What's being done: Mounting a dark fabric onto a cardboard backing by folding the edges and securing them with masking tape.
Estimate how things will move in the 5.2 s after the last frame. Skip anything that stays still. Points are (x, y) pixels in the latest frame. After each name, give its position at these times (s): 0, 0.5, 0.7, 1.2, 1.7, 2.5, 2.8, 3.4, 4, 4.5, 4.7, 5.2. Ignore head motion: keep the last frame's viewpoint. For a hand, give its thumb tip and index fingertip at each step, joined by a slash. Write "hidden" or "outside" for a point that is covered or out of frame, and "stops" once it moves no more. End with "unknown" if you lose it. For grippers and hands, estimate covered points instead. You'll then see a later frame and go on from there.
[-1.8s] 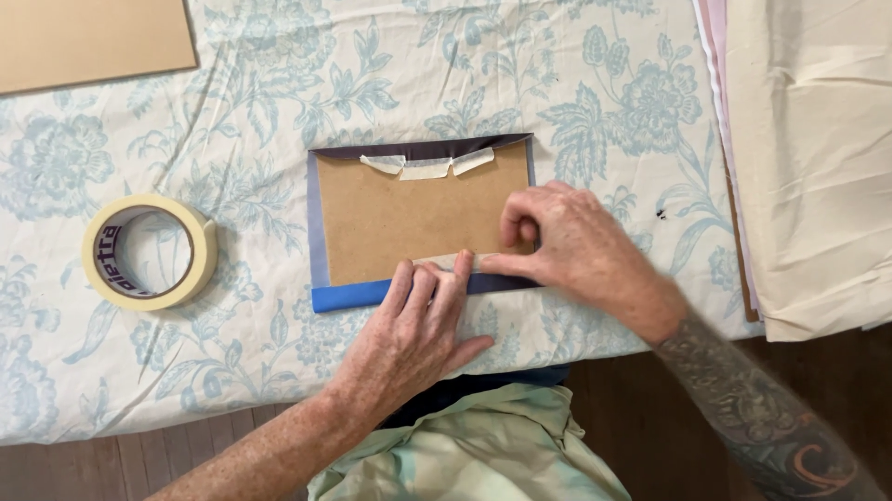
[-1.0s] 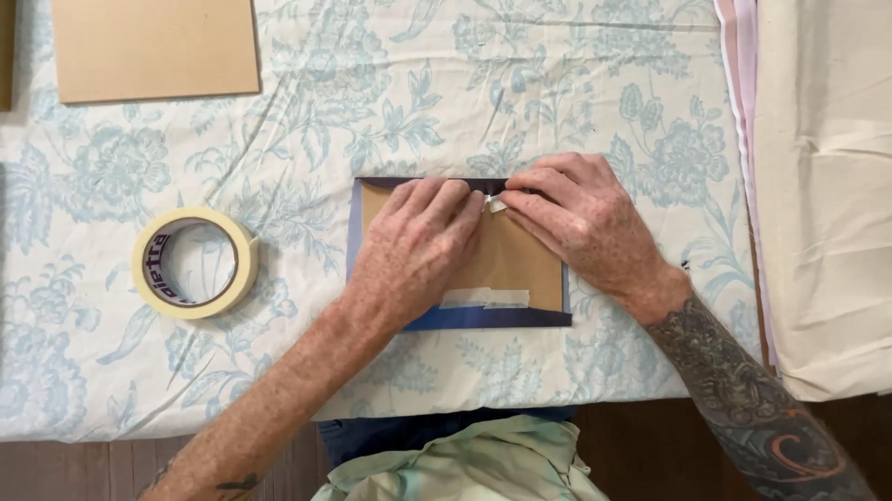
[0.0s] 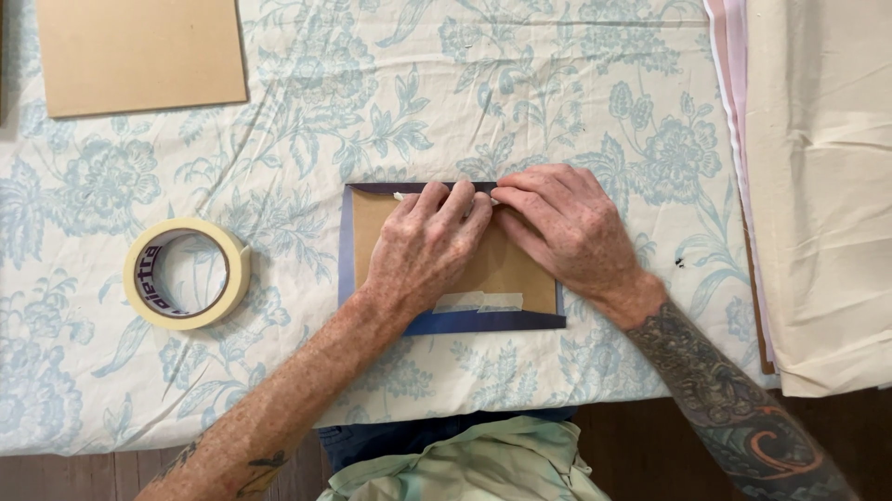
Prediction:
left hand: (478, 214)/(475, 205) (486, 218)/(475, 206) (488, 230)/(478, 203) (490, 248)/(478, 204) (505, 298)/(484, 205) (505, 313)/(483, 211) (499, 309)/(475, 214) (504, 318)/(476, 221) (500, 307)/(468, 221) (405, 206)/(403, 210) (397, 207)/(403, 203) (400, 199)/(404, 197)
right hand: (497, 210)/(496, 193) (502, 209)/(497, 204) (501, 210)/(495, 206) (505, 212)/(498, 208) (504, 221)/(502, 212) (529, 229)/(515, 221) (531, 225)/(521, 217) (478, 200)/(496, 211) (522, 214)/(544, 221) (418, 221)/(420, 195) (420, 216)/(418, 188) (422, 205)/(419, 202)

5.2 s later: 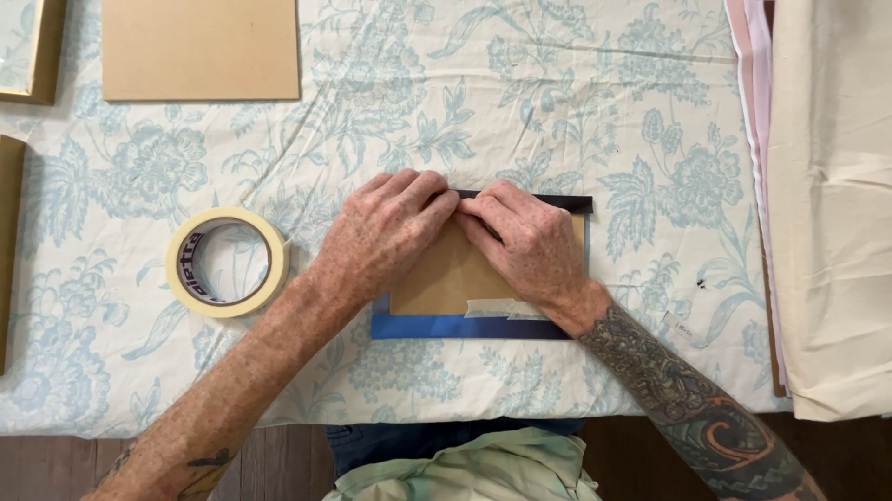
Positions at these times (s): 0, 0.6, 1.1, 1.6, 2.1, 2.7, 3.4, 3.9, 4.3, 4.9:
left hand: (442, 204)/(444, 203) (435, 220)/(441, 212) (440, 222)/(442, 216) (438, 227)/(443, 214) (442, 229)/(441, 216) (450, 234)/(447, 223) (446, 236)/(443, 223) (444, 261)/(453, 222) (440, 264)/(442, 225) (438, 265)/(433, 228)
right hand: (462, 211)/(460, 209) (462, 210)/(459, 211) (458, 216)/(460, 215) (483, 219)/(476, 201) (481, 218)/(459, 213) (479, 217)/(464, 215) (473, 219)/(461, 218) (490, 212)/(474, 208) (489, 209)/(493, 208) (449, 214)/(466, 221)

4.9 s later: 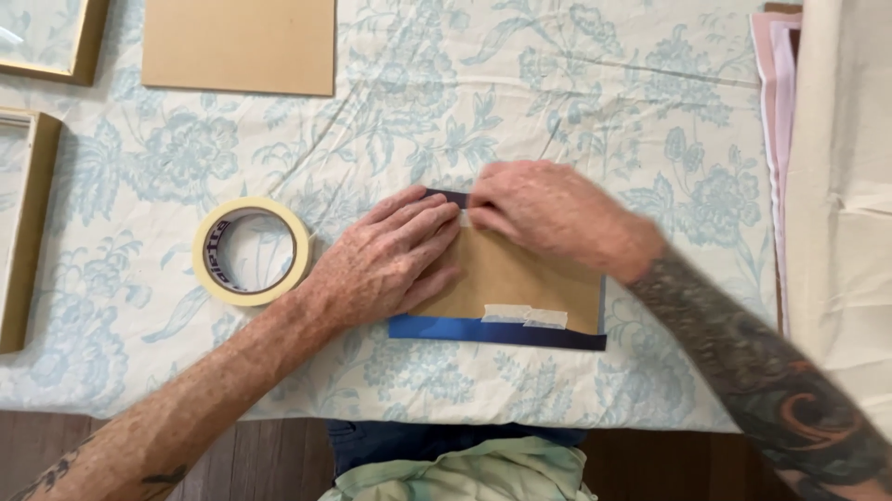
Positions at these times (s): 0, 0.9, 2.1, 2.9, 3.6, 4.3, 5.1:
left hand: (463, 266)/(460, 229) (485, 270)/(465, 228) (494, 271)/(488, 232) (512, 261)/(499, 224) (525, 291)/(526, 239) (529, 393)/(502, 326) (520, 396)/(502, 339)
right hand: (474, 216)/(490, 224) (541, 224)/(568, 238) (485, 212)/(525, 229) (532, 214)/(563, 235) (567, 230)/(597, 243) (517, 314)/(534, 320) (555, 309)/(577, 325)

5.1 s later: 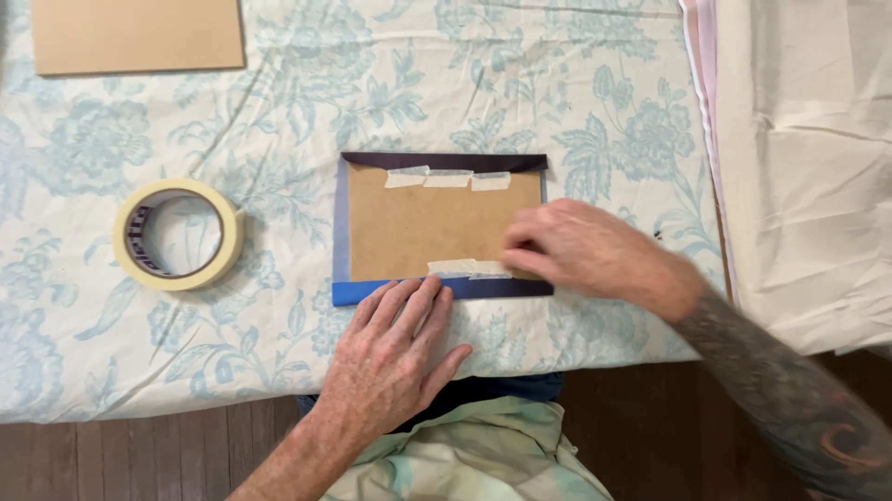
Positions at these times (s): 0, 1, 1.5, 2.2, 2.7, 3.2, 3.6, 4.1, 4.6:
cardboard backing covered in dark blue fabric: (442, 227) (457, 226) (482, 275) (462, 265) (486, 266) (480, 282) (485, 297) (451, 239) (456, 241)
left hand: (469, 347)/(445, 293) (456, 319)/(457, 308) (465, 359)/(450, 321) (444, 338)/(426, 287) (378, 383)/(272, 331) (370, 383)/(402, 343) (367, 384)/(379, 349) (386, 193)/(373, 167) (246, 277)/(204, 217)
right hand: (498, 260)/(523, 274) (488, 176)/(477, 157) (529, 471)/(491, 393) (559, 346)/(543, 348) (582, 355)/(575, 345) (585, 355)/(586, 363) (607, 334)/(613, 333) (510, 193)/(508, 153) (505, 200)/(496, 177)

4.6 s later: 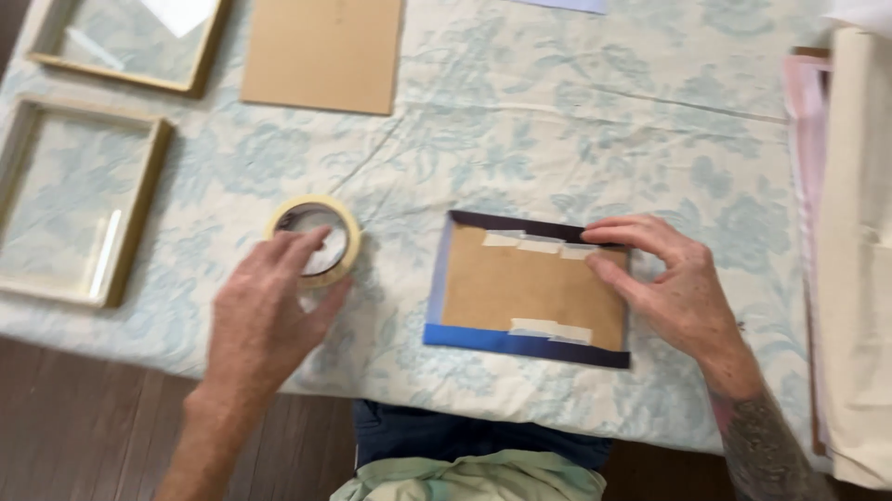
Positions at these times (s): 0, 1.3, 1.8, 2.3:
roll of masking tape: (312, 241) (333, 319) (345, 325) (320, 327)
left hand: (348, 287)/(328, 230) (364, 336)/(388, 290) (391, 325)/(388, 313) (346, 331)/(350, 319)
right hand: (591, 261)/(586, 239) (418, 304)/(414, 295) (394, 324)/(389, 301) (367, 330)/(366, 322)

